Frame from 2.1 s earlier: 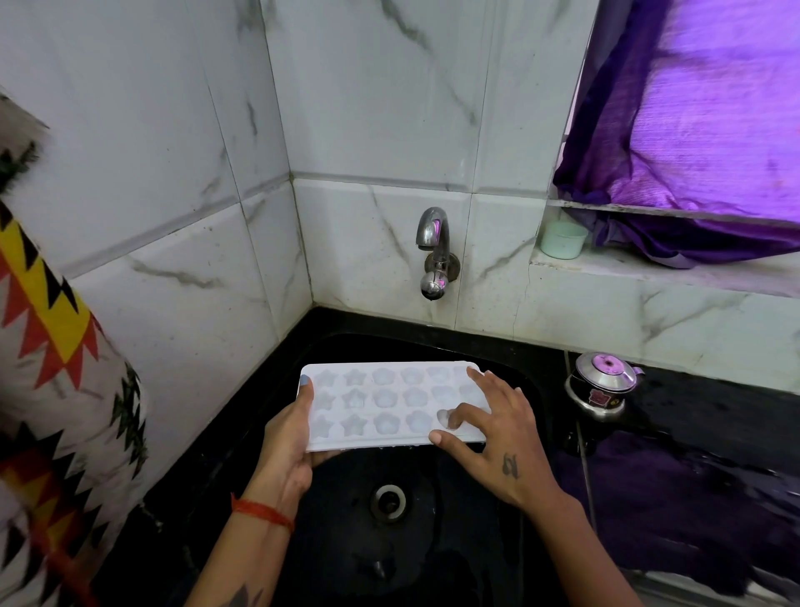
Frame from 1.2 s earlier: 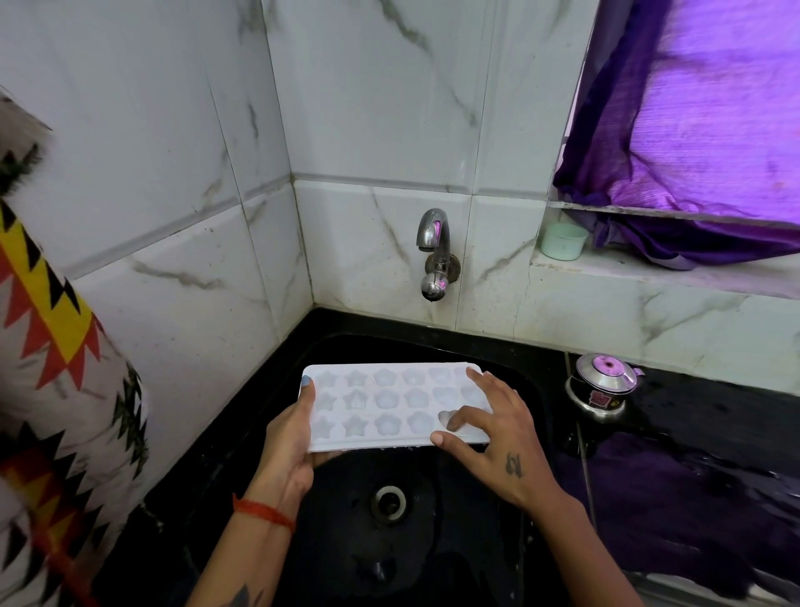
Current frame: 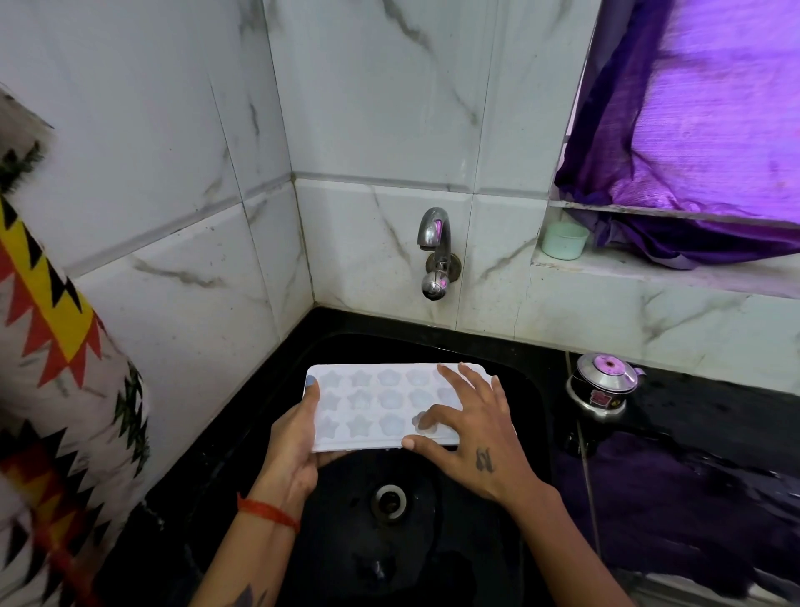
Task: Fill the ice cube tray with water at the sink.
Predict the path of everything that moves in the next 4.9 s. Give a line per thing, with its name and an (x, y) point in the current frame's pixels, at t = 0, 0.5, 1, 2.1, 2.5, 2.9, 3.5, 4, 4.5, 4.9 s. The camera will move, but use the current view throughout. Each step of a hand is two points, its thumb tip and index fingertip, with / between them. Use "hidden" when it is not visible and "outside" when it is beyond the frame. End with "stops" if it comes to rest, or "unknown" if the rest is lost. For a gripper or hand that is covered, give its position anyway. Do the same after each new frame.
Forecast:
right hand: (409, 436)/(415, 426) (408, 435)/(416, 432) (410, 437)/(414, 432) (377, 445)/(383, 430) (378, 443)/(390, 431) (379, 444)/(383, 432) (379, 444)/(388, 432) (381, 433)/(388, 415) (352, 446)/(360, 430) (351, 445)/(354, 435)

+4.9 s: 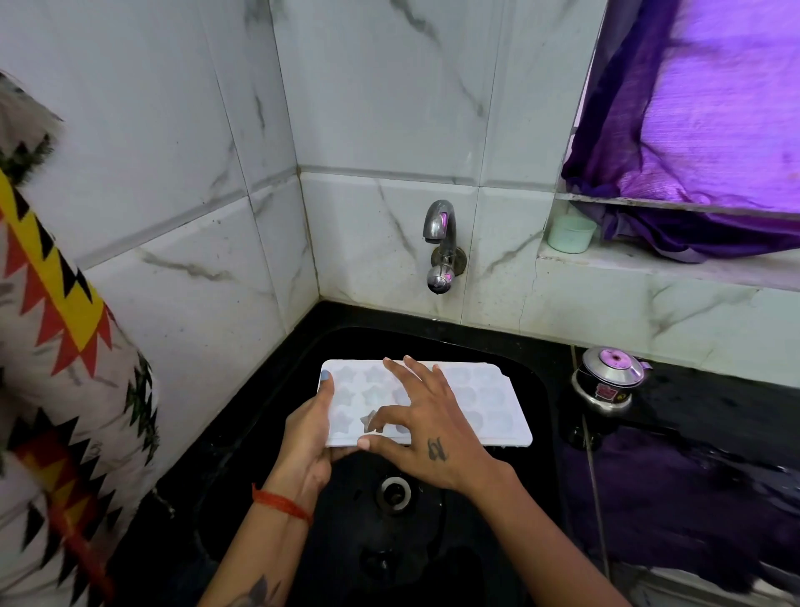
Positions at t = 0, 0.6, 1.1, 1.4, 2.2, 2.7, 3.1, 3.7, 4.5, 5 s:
left hand: (331, 367)/(355, 387) (329, 366)/(353, 388) (331, 367)/(355, 387) (332, 368)/(355, 387) (335, 369)/(358, 388) (335, 370)/(357, 387) (334, 371)/(357, 391) (334, 371)/(358, 391) (314, 373)/(348, 392) (317, 375)/(351, 394)
right hand: (357, 435)/(360, 426) (357, 436)/(358, 424) (357, 437)/(360, 426) (361, 436)/(366, 427) (330, 449)/(333, 426) (333, 438)/(334, 425) (334, 442)/(336, 430) (347, 435)/(345, 409) (444, 392)/(474, 354) (415, 391)/(440, 351)

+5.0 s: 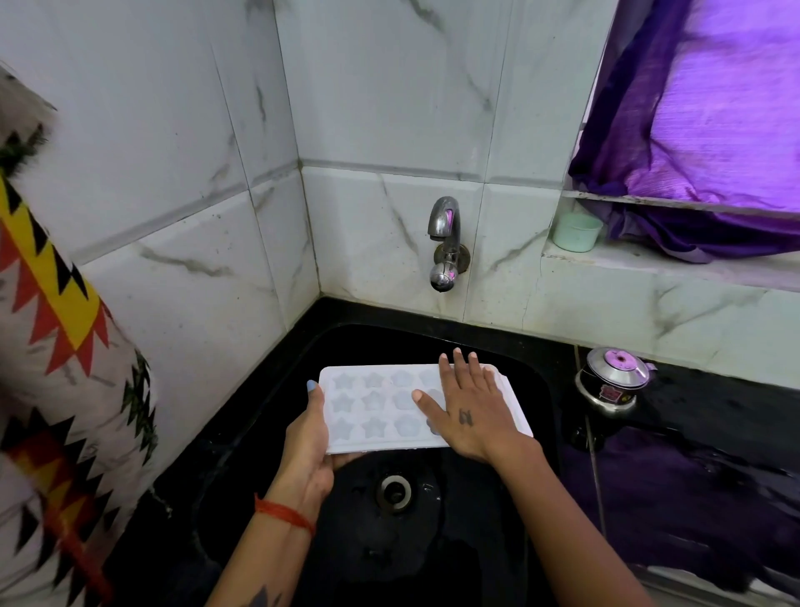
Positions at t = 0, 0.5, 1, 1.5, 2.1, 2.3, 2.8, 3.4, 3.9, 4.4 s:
white ice cube tray: (421, 407) (425, 405) (424, 405) (415, 403) (410, 402) (410, 402) (406, 401) (411, 398) (408, 398) (417, 399)
right hand: (418, 391)/(443, 351) (362, 397)/(379, 350) (332, 408)/(330, 365) (327, 425)/(320, 384) (363, 457)/(346, 404) (382, 452)/(366, 399) (437, 423)/(433, 374) (446, 389)/(472, 349) (430, 387)/(439, 352) (375, 400)/(384, 355)

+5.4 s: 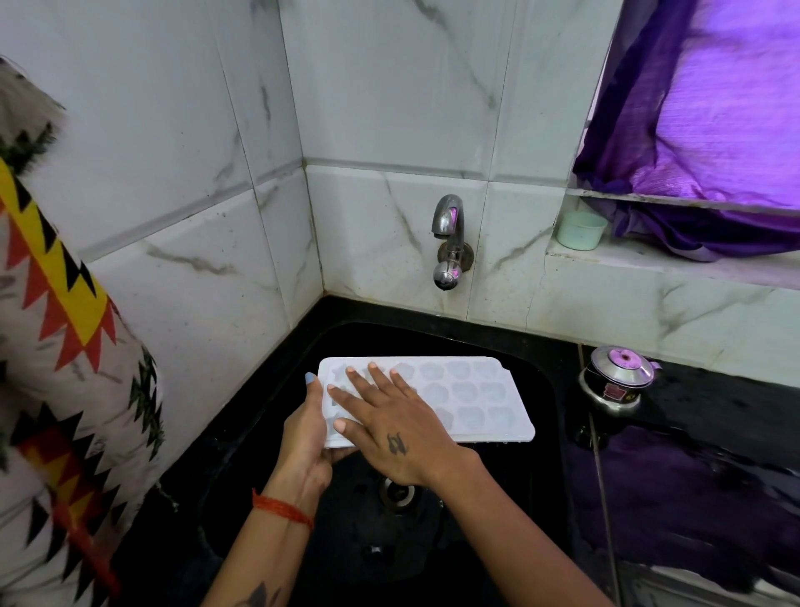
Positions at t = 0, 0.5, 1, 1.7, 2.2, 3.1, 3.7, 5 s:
white ice cube tray: (420, 400) (418, 401) (415, 400) (408, 399) (405, 398) (408, 399) (419, 394) (422, 371)
left hand: (315, 366)/(351, 384) (312, 367)/(349, 385) (310, 368)/(347, 385) (308, 369)/(342, 385) (305, 371)/(339, 387) (311, 372)/(343, 386) (335, 390)/(355, 398) (347, 405)/(354, 393)
right hand: (338, 420)/(328, 378) (342, 430)/(322, 397) (361, 440)/(334, 403) (419, 430)/(403, 388) (461, 405)/(459, 362) (485, 395)/(481, 376) (501, 385)/(497, 360) (495, 352)/(497, 322)

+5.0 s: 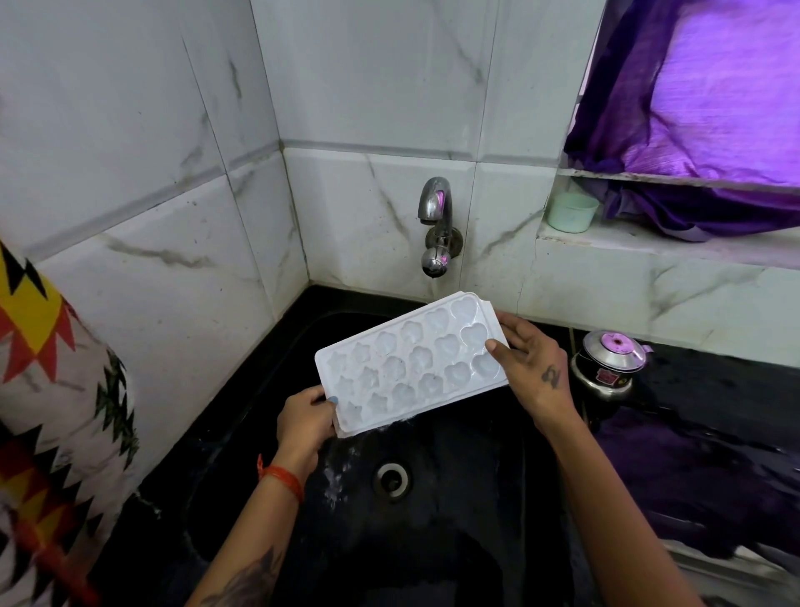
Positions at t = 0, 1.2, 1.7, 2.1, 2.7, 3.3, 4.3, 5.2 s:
white ice cube tray: (411, 363) (409, 359) (408, 356) (408, 353) (408, 350) (408, 345) (408, 418) (616, 501)
left hand: (335, 400)/(342, 387) (335, 399)/(335, 382) (337, 401)/(328, 375) (341, 393)/(323, 368) (340, 398)/(325, 375) (337, 396)/(326, 369) (330, 423)/(333, 408) (542, 520)/(529, 475)
right hand: (487, 342)/(488, 310) (489, 341)/(490, 309) (491, 341)/(493, 313) (492, 340)/(492, 315) (495, 338)/(494, 316) (493, 337)/(491, 315) (482, 414)/(486, 392) (767, 545)/(765, 520)

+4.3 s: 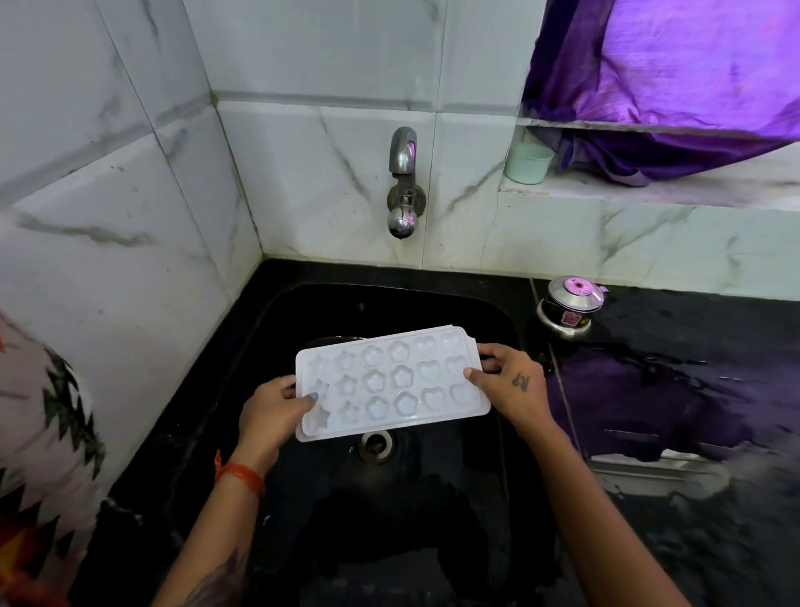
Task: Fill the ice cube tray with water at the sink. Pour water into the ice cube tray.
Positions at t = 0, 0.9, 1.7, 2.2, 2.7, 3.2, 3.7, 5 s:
white ice cube tray: (390, 382) (586, 427) (652, 463) (650, 466) (651, 479) stops
small steel pot with lid: (570, 307) (570, 307) (570, 307) (570, 307) (570, 307) (569, 305) (569, 307) (722, 431)
left hand: (315, 397)/(315, 382) (531, 453)/(515, 416) (610, 486)/(584, 447) (607, 450)/(566, 422) (594, 358)/(555, 334) (581, 327)/(527, 297) (598, 321)/(551, 304) (733, 458)/(669, 416)
right hand: (467, 367)/(467, 346) (711, 441)/(707, 421) (790, 486)/(782, 468) (782, 458)/(782, 445) (711, 355)/(718, 346) (611, 285)/(609, 285) (592, 288)/(598, 301) (769, 417)/(783, 431)

